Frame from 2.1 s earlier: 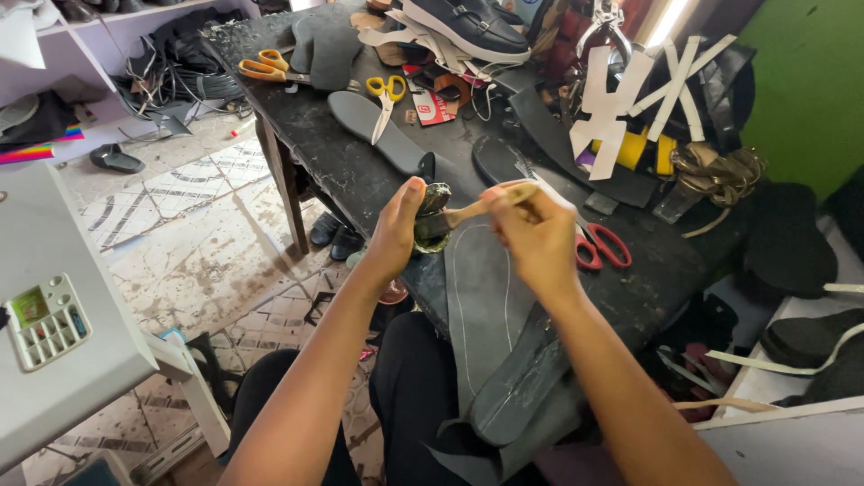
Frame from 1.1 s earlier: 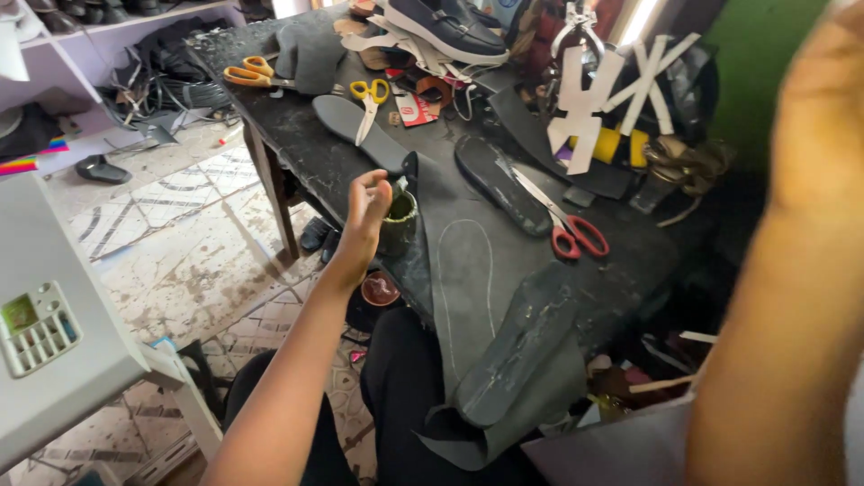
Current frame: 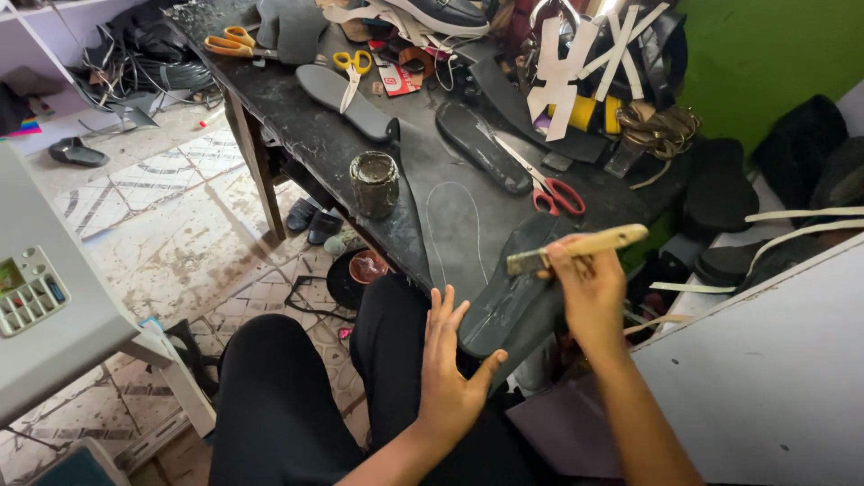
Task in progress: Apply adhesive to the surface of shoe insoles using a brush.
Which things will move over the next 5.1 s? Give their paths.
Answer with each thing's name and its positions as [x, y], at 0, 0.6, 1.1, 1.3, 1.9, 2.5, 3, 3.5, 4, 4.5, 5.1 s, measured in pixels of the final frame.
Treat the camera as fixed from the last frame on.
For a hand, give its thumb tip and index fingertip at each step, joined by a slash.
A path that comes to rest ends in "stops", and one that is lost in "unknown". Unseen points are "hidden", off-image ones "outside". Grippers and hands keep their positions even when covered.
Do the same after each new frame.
wooden-handled glue brush: [574, 248] [533, 253] [566, 218] [530, 247] [530, 216] [515, 214] [541, 193] [529, 253] [513, 264] [505, 276] [488, 271]
left hand: [503, 354]/[466, 304] [489, 356]/[459, 310] [489, 353]/[460, 307] [489, 353]/[459, 303] [489, 353]/[461, 305] [487, 348]/[460, 299] [485, 347]/[456, 299] [487, 349]/[458, 300] [484, 353]/[455, 302] stops
right hand: [561, 247]/[559, 244] [514, 266]/[526, 247] [541, 231]/[555, 220] [518, 261]/[524, 242] [519, 231]/[534, 196] [511, 227]/[517, 209] [521, 212]/[535, 195] [508, 273]/[515, 256] [492, 278]/[503, 260] [490, 280]/[501, 261] [479, 274]/[492, 258]

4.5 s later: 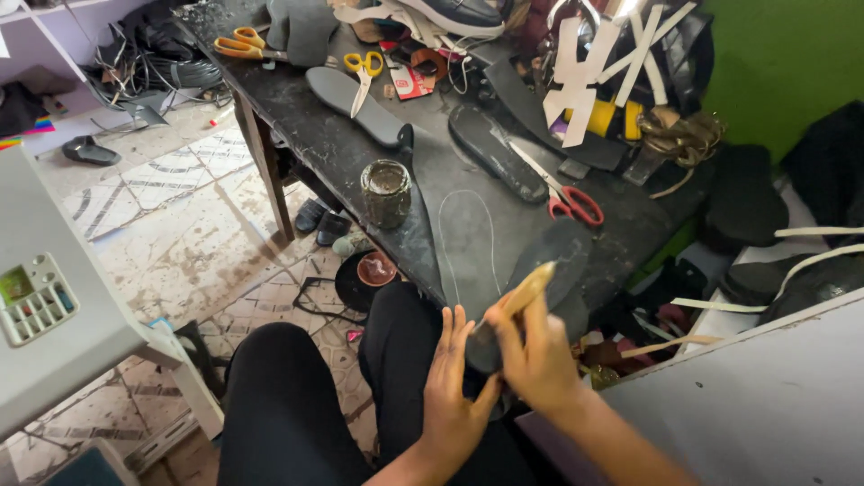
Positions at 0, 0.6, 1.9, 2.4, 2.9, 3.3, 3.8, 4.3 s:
wooden-handled glue brush: [520, 297] [502, 291] [771, 245] [519, 136] [393, 156] [382, 163] stops
left hand: [499, 372]/[468, 321] [498, 377]/[469, 323] [400, 269]/[355, 223] [400, 192]/[376, 153] [374, 146]/[371, 170] stops
right hand: [504, 301]/[516, 281] [493, 294]/[506, 277] [728, 234]/[754, 226] [528, 124]/[532, 124] [389, 155]/[403, 148] [373, 173]/[390, 158] [378, 172]/[385, 155] [377, 179]/[387, 160]

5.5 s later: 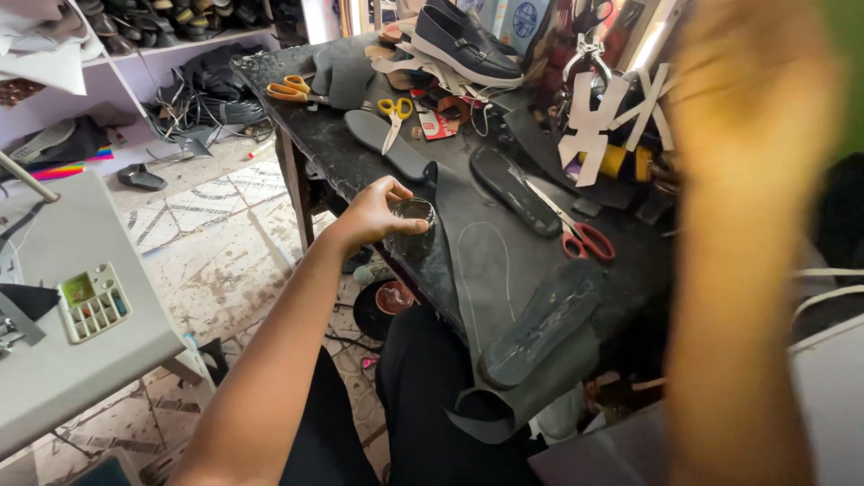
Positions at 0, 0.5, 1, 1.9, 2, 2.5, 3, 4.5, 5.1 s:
wooden-handled glue brush: hidden hidden [701, 279] [536, 338] [539, 330] [535, 339] [549, 345] [537, 352] [561, 324]
left hand: [425, 228]/[408, 197] [414, 248]/[414, 190] [383, 290]/[366, 271] [515, 398]/[491, 346] [517, 397]/[491, 345] [516, 394]/[490, 346] [517, 394]/[488, 344] stops
right hand: [773, 18]/[756, 15] outside [725, 274]/[721, 274] [513, 354]/[519, 340] [515, 350]/[521, 336] [517, 360]/[518, 349] [528, 367]/[526, 364] [523, 369]/[522, 363] [532, 326]/[545, 326]

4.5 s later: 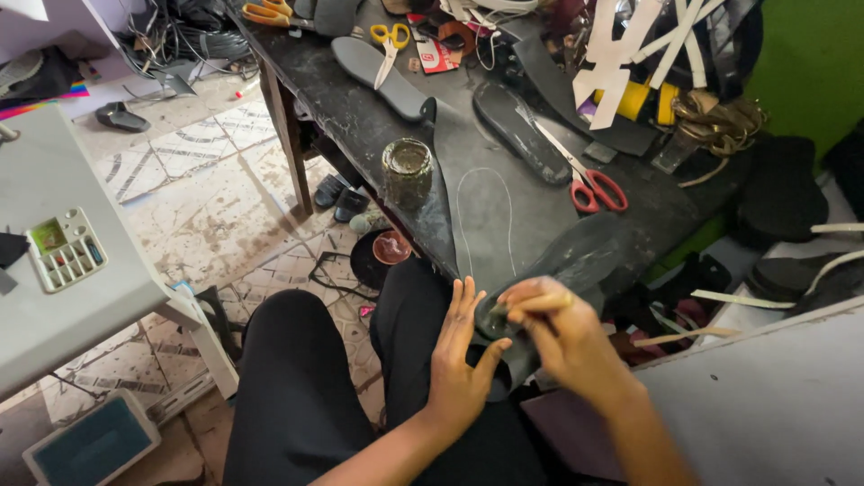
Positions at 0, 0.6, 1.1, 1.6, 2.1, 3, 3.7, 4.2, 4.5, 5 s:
wooden-handled glue brush: [532, 304] [559, 275] [545, 265] [568, 241] [589, 266] [554, 274] [553, 290] [581, 284] [576, 281] [557, 271]
right hand: [517, 321]/[516, 315] [528, 276]/[542, 276] [513, 276]/[525, 268] [540, 248]/[555, 245] [554, 271]/[565, 268] [528, 282]/[544, 281] [526, 294]/[540, 292] [547, 296]/[560, 285] [561, 285]/[571, 277] [529, 288]/[539, 275]

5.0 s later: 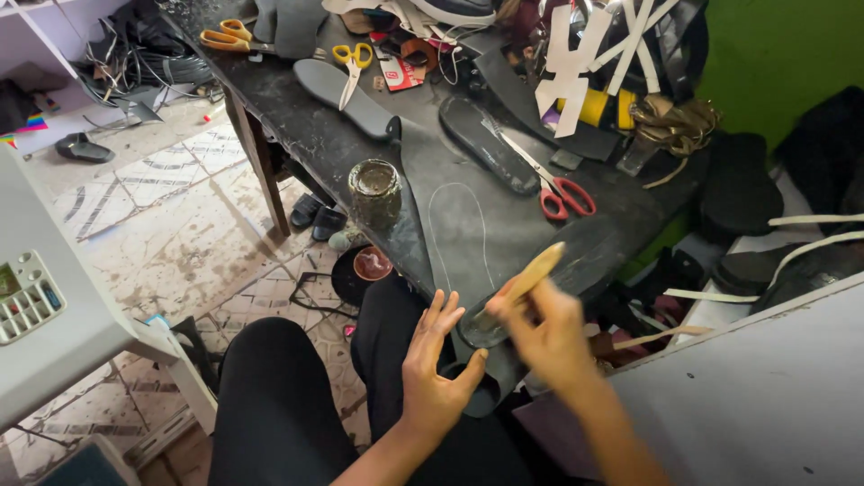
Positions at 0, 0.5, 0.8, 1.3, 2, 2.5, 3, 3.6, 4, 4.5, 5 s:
wooden-handled glue brush: [522, 283] [552, 261] [527, 291] [548, 301] [534, 275] [535, 273] [533, 272] [606, 246] [700, 246] [704, 178] [438, 116]
left hand: [482, 352]/[461, 309] [481, 351]/[461, 310] [483, 351]/[463, 309] [503, 364]/[463, 297] [502, 355]/[471, 301] [505, 354]/[473, 302] [506, 353]/[473, 301] [508, 351]/[473, 298] [511, 366]/[463, 286] [333, 191]/[309, 166] [382, 169]/[367, 156]
right hand: [496, 302]/[506, 289] [510, 282]/[528, 282] [501, 288]/[521, 296] [515, 305]/[520, 303] [522, 283]/[531, 279] [512, 289]/[526, 284] [517, 283]/[532, 282] [572, 260]/[581, 261] [653, 253]/[652, 250] [659, 160]/[676, 145] [425, 120]/[438, 113]

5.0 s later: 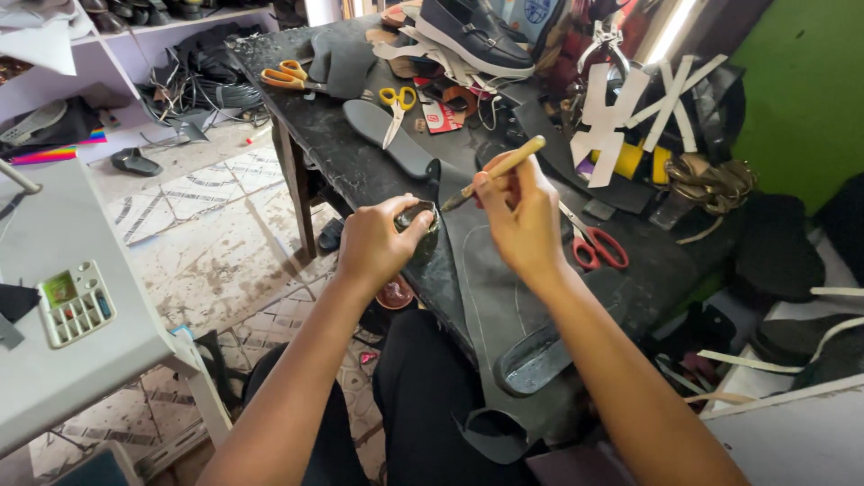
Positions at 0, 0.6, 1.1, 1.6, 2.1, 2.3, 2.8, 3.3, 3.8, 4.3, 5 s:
wooden-handled glue brush: [491, 173] [422, 202] [418, 203] [462, 191] [476, 191] [565, 100] [618, 207] [664, 300] [650, 307] [614, 340] [653, 303]
left hand: [430, 216]/[414, 202] [401, 180]/[391, 210] [401, 179]/[387, 211] [403, 181]/[383, 216] [417, 193]/[404, 204] [422, 204]/[409, 206] [407, 202]/[400, 185] [558, 431]/[506, 333] [533, 411]/[492, 345] [533, 409]/[498, 349] [532, 409]/[499, 348]
right hand: [479, 176]/[491, 170] [414, 222]/[430, 202] [411, 223]/[426, 201] [454, 185]/[473, 177] [496, 184]/[490, 195] [601, 123]/[578, 111] outside [643, 299]/[643, 297] [624, 317]/[630, 312] [604, 344]/[611, 332] [638, 309]/[648, 300]

